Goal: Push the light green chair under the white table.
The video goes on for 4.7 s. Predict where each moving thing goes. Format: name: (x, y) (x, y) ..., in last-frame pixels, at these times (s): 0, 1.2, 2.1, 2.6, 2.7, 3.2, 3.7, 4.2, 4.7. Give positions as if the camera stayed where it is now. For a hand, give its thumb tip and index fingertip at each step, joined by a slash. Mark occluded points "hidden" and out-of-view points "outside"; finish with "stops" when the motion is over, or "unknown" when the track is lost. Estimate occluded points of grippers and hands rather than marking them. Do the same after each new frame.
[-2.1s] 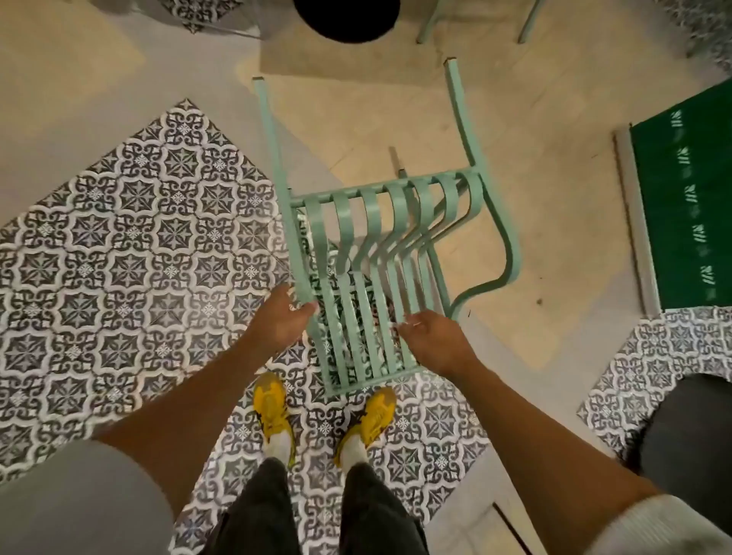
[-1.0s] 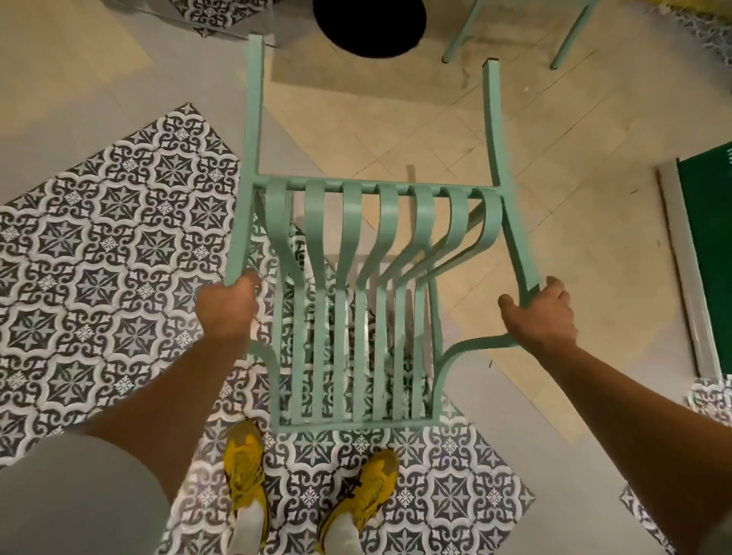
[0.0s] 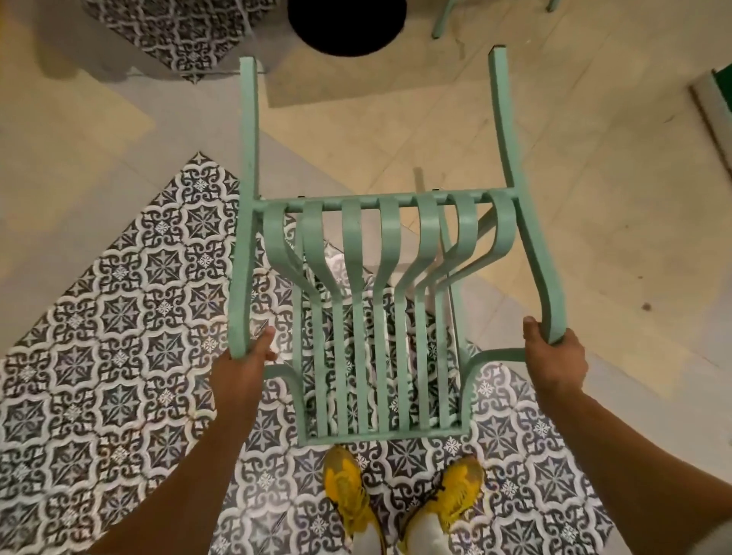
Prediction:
light green slatted chair: (380, 292) (384, 360) (371, 345) (370, 326) (373, 327) (367, 356) (368, 341) (366, 334) (364, 361)
left hand: (270, 330)/(270, 350) (159, 270)/(176, 348) (124, 178)/(160, 265) (245, 394)/(246, 419) (244, 401)/(244, 424) (212, 412)/(208, 440) (205, 361)/(194, 387) (176, 428)/(160, 425) (163, 453)/(127, 461)
right hand: (531, 317)/(539, 332) (597, 300)/(605, 312) (517, 386)/(521, 404) (523, 361)/(525, 380) (524, 363)/(526, 381) (539, 359)/(548, 374) (567, 441)/(603, 452) (562, 362)/(596, 372) (603, 410)/(594, 393)

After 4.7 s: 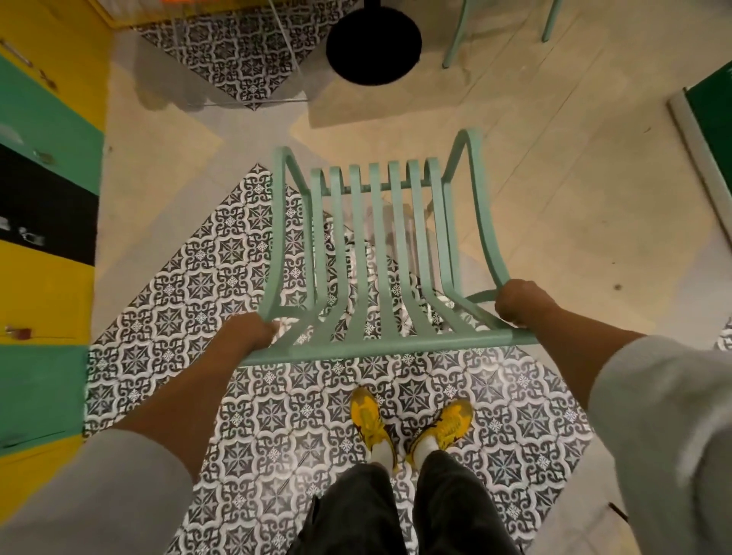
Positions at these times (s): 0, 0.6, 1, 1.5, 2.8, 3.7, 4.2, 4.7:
light green slatted chair: (380, 280) (384, 290) (383, 290) (384, 296) (384, 224) (394, 169) (396, 142) (394, 113)
left hand: (278, 322)/(257, 330) (318, 312)/(291, 308) (379, 373)/(364, 342) (360, 367)/(361, 344) (361, 241)/(371, 231) (370, 155)/(370, 145) (371, 95)/(376, 95) (373, 43)/(381, 46)
right hand: (508, 308)/(510, 304) (468, 294)/(482, 298) (412, 368)/(439, 348) (422, 363)/(434, 339) (423, 235)/(446, 227) (434, 128)/(446, 126) (437, 77)/(443, 77) (448, 33)/(445, 35)

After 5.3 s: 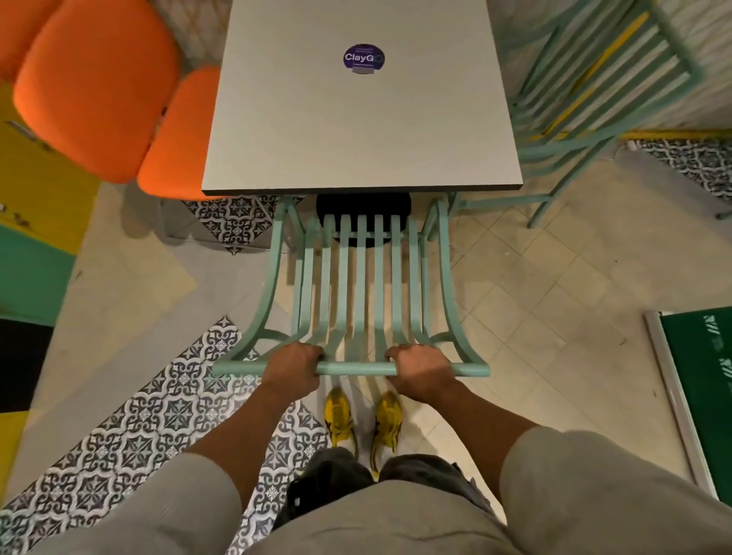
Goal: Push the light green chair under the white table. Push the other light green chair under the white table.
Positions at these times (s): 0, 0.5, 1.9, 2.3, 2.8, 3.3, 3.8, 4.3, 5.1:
light green slatted chair: (360, 311) (359, 297) (362, 272) (358, 266) (374, 265) stops
left hand: (313, 368)/(325, 355) (317, 343)/(326, 333) (330, 308)/(328, 292) (370, 316)/(366, 283) (497, 357)/(505, 329) (644, 465)/(628, 399) (677, 405)/(650, 348) (721, 331)/(677, 291) outside/(682, 143)
right hand: (385, 368)/(390, 355) (387, 342)/(390, 326) (394, 303)/(406, 291) (428, 314)/(434, 290) (575, 424)/(590, 400) (715, 522)/outside outside outside outside

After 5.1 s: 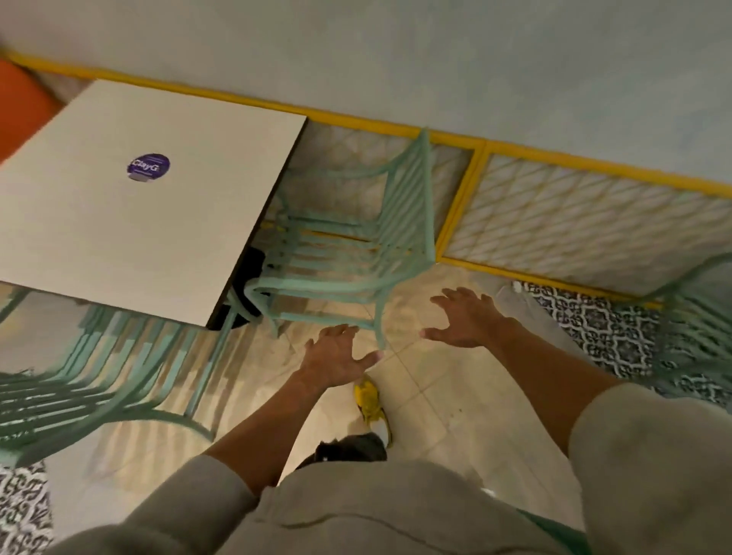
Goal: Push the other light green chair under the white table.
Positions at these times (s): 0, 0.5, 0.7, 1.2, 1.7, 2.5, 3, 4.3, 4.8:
light green slatted chair: (355, 243) (360, 230) (364, 234) (366, 234) (378, 236) (364, 233) (354, 229) (356, 229) (318, 269)
left hand: (381, 351)/(355, 326) (413, 236)/(385, 233) (408, 225)/(380, 226) (445, 207)/(417, 224) (435, 231)/(425, 232) (413, 226)/(405, 227) (403, 222)/(394, 224) (415, 214)/(398, 222) (417, 216)/(368, 243)
right hand: (419, 328)/(431, 294) (426, 205)/(420, 190) (428, 184)/(415, 178) (432, 162)/(412, 159) (444, 169)/(433, 164) (427, 162)/(410, 164) (419, 159)/(403, 160) (423, 167)/(407, 161) (401, 190)/(373, 189)

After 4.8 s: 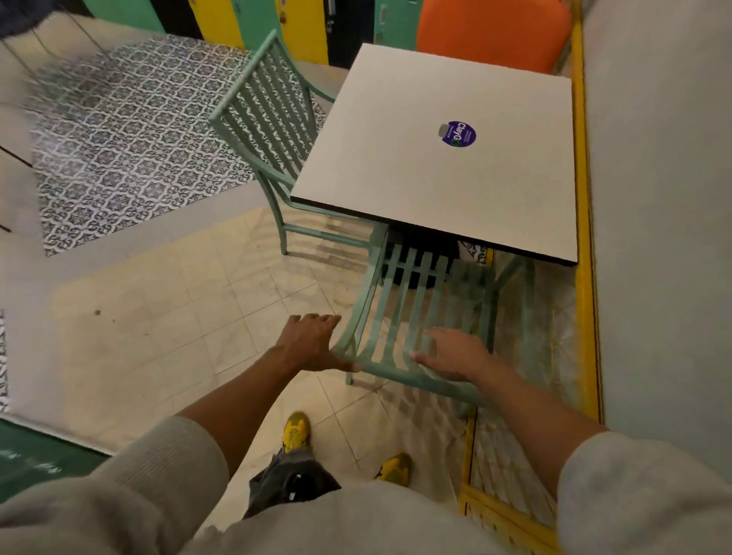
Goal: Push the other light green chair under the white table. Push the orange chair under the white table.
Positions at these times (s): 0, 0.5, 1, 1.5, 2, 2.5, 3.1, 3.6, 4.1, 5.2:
light green slatted chair: (278, 143) (278, 143) (278, 143) (278, 143) (278, 143) (294, 148) (306, 164) (309, 175) (316, 189) (337, 207)
left hand: (362, 367)/(342, 312) (211, 297)/(202, 262) (133, 194)/(135, 161) (169, 112)/(178, 91) (211, 63)/(236, 47) (252, 66)/(281, 81) (257, 61)/(266, 72) (251, 60)/(258, 68) (251, 61)/(258, 67) (233, 16)/(262, 11)
right hand: (407, 351)/(427, 325) (255, 282)/(285, 260) (174, 180)/(214, 168) (199, 118)/(231, 121) (216, 68)/(250, 92) (241, 76)/(259, 116) (225, 98)/(235, 107) (217, 102)/(230, 109) (217, 104)/(230, 110) (226, 16)/(251, 43)

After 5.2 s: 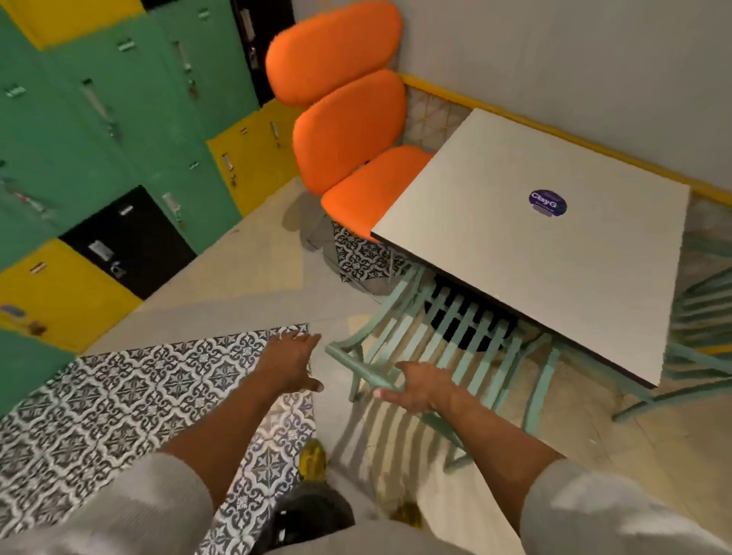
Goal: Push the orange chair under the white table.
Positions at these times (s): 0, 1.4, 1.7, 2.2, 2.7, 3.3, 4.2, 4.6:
orange padded chair: (360, 149) (360, 149) (360, 149) (365, 136) (371, 152) (370, 151) (378, 153) (382, 155)
left hand: (325, 384)/(320, 332) (173, 14)/outside outside (277, 5)/outside (331, 19)/(356, 24) (338, 10)/(362, 27) (339, 19)/(362, 25) (342, 20)/(364, 26)
right hand: (372, 391)/(396, 369) (223, 15)/(252, 10) (240, 16)/(268, 20) (261, 31)/(288, 49) (290, 23)/(308, 50) (304, 22)/(307, 49) (307, 30)/(314, 55) (309, 31)/(317, 59)

